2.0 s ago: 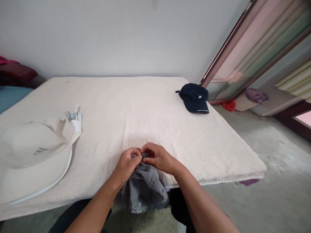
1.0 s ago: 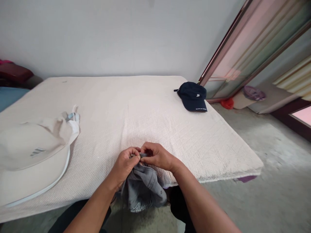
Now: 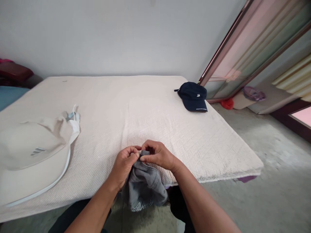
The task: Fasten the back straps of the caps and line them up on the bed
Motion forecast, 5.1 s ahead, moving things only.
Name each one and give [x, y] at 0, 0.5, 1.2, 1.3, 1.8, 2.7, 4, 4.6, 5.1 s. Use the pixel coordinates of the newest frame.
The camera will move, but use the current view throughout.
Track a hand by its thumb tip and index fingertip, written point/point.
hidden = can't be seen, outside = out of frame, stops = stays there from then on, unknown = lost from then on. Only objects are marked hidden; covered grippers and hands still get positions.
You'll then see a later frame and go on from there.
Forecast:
left hand: [140, 154]/[137, 157] [142, 155]/[139, 155] [143, 155]/[140, 153] [143, 155]/[140, 154] [144, 157]/[144, 160] [148, 159]/[147, 162] [147, 159]/[147, 162] stops
right hand: [140, 159]/[145, 154] [140, 158]/[143, 154] [143, 150]/[144, 152] [142, 151]/[145, 153] [143, 151]/[146, 153] [147, 158]/[151, 159] [147, 158]/[149, 158] stops

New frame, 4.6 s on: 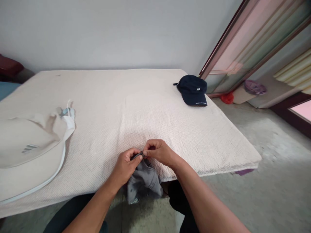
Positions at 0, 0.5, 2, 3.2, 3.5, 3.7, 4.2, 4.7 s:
gray baseball cap with white lettering: [143, 181] [143, 181] [142, 181] [131, 164] [126, 165] [126, 164] [139, 158] [141, 157]
left hand: [143, 155]/[144, 157] [145, 156]/[144, 155] [144, 156]/[145, 153] [96, 155]/[98, 152] [91, 149]/[88, 144] [88, 155]/[85, 150] [142, 158]/[142, 156] [148, 153]/[148, 154]
right hand: [144, 153]/[147, 154] [144, 152]/[146, 152] [144, 145]/[147, 147] [148, 131]/[146, 132] [149, 153]/[146, 153] [155, 139]/[151, 139] [161, 155]/[147, 155] [151, 143]/[146, 144]

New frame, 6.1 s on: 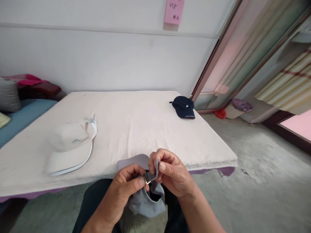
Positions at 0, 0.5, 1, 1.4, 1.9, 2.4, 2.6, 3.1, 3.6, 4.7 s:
gray baseball cap with white lettering: [144, 189] outside outside outside outside outside outside outside outside outside
left hand: [144, 177]/[145, 181] [115, 229]/[117, 230] outside outside outside [172, 219]/[167, 220] [171, 218]/[167, 219] [155, 227]/[154, 231] outside outside
right hand: [158, 164]/[156, 164] outside/[130, 232] outside outside outside [173, 217]/[178, 224] [172, 214]/[178, 221] [164, 224]/[165, 229] outside outside

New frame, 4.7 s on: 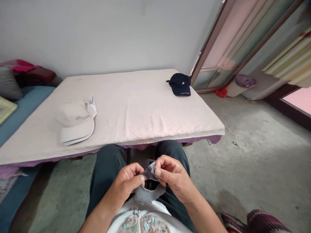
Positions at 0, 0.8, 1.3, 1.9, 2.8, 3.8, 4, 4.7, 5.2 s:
left hand: [145, 175]/[143, 178] [151, 178]/[146, 180] [152, 179]/[148, 181] [150, 176]/[146, 178] [148, 177]/[145, 178] [151, 180]/[148, 181] stops
right hand: [154, 168]/[158, 171] [154, 177]/[155, 178] [152, 177]/[157, 179] [152, 175]/[157, 175] [150, 178]/[151, 173] [157, 185]/[157, 177] [158, 184]/[155, 176] [158, 185]/[157, 177] [156, 187]/[156, 177]

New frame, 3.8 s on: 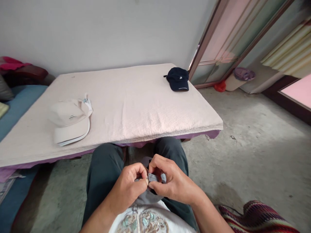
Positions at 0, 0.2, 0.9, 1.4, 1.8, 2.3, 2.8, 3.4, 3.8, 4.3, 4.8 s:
gray baseball cap with white lettering: [150, 185] [150, 185] [150, 186] [151, 186] [151, 186] [151, 186] [150, 187] [146, 191] [141, 207] [132, 219] [133, 216]
left hand: [148, 180]/[144, 181] [148, 180]/[144, 181] [148, 180]/[143, 181] [149, 181]/[144, 181] [145, 182]/[142, 181] [143, 184]/[139, 182] [141, 180]/[137, 180] [133, 183]/[132, 181] [125, 182]/[130, 177] [121, 201]/[125, 189] [123, 193]/[116, 199]
right hand: [154, 184]/[153, 177] [155, 183]/[151, 176] [154, 184]/[153, 176] [153, 186]/[153, 177] [154, 183]/[156, 174] [153, 180]/[156, 172] [152, 180]/[154, 172] [146, 185]/[148, 177] [141, 190]/[145, 183] [132, 197]/[138, 189] [129, 204]/[133, 188]

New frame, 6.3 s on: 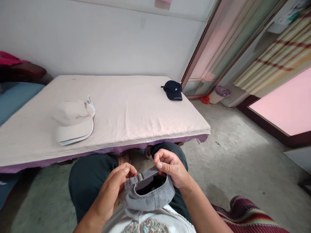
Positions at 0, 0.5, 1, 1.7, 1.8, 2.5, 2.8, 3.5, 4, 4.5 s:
gray baseball cap with white lettering: [148, 193] [134, 183] [128, 167] [142, 153] [141, 155] [148, 132] [153, 103] [157, 92] stops
left hand: [130, 166]/[135, 174] [121, 158]/[121, 159] [116, 133]/[116, 135] [119, 147]/[123, 142] [121, 149]/[120, 142] [132, 140]/[133, 140] [128, 131]/[128, 133] unknown
right hand: [155, 163]/[156, 161] [151, 159]/[146, 161] [151, 178]/[145, 169] [164, 147]/[161, 147] [163, 149]/[158, 146] [167, 131]/[164, 131] [167, 103]/[168, 104] [162, 98]/[162, 99] [155, 120]/[155, 120] [154, 120]/[154, 120]

